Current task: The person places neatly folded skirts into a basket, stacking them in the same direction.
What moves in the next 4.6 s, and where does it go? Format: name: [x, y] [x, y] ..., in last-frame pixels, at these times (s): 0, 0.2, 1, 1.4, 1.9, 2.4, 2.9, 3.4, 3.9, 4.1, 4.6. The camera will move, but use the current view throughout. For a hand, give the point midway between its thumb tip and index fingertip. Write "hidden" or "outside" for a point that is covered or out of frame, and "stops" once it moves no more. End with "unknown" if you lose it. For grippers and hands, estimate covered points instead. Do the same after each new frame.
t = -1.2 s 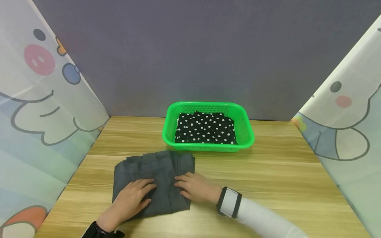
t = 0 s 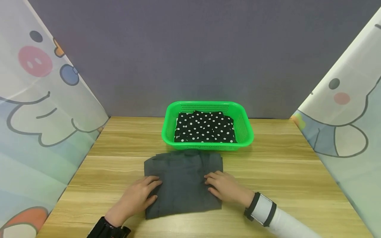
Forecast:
folded dark gray pleated skirt: [184, 182] [189, 182] [203, 181] [210, 181] [211, 180] [211, 180] [211, 180] [208, 180] [208, 180] [208, 180] [208, 184]
left hand: [157, 193] [162, 193] [179, 189] [186, 187] [184, 181] [178, 177] [179, 180] [181, 180] [180, 177] [179, 177] [176, 183]
right hand: [207, 190] [212, 190] [226, 189] [233, 188] [236, 181] [237, 177] [232, 176] [230, 175] [229, 175] [230, 176] [234, 181]

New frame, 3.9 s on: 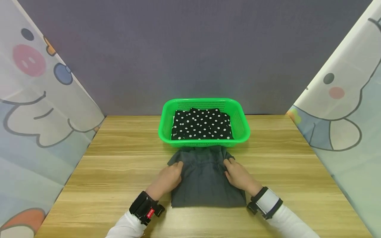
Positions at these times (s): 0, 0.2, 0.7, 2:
folded dark gray pleated skirt: [205, 177] [205, 177] [205, 181] [205, 147]
left hand: [178, 175] [177, 175] [174, 181] [170, 147]
right hand: [226, 172] [228, 173] [232, 178] [234, 143]

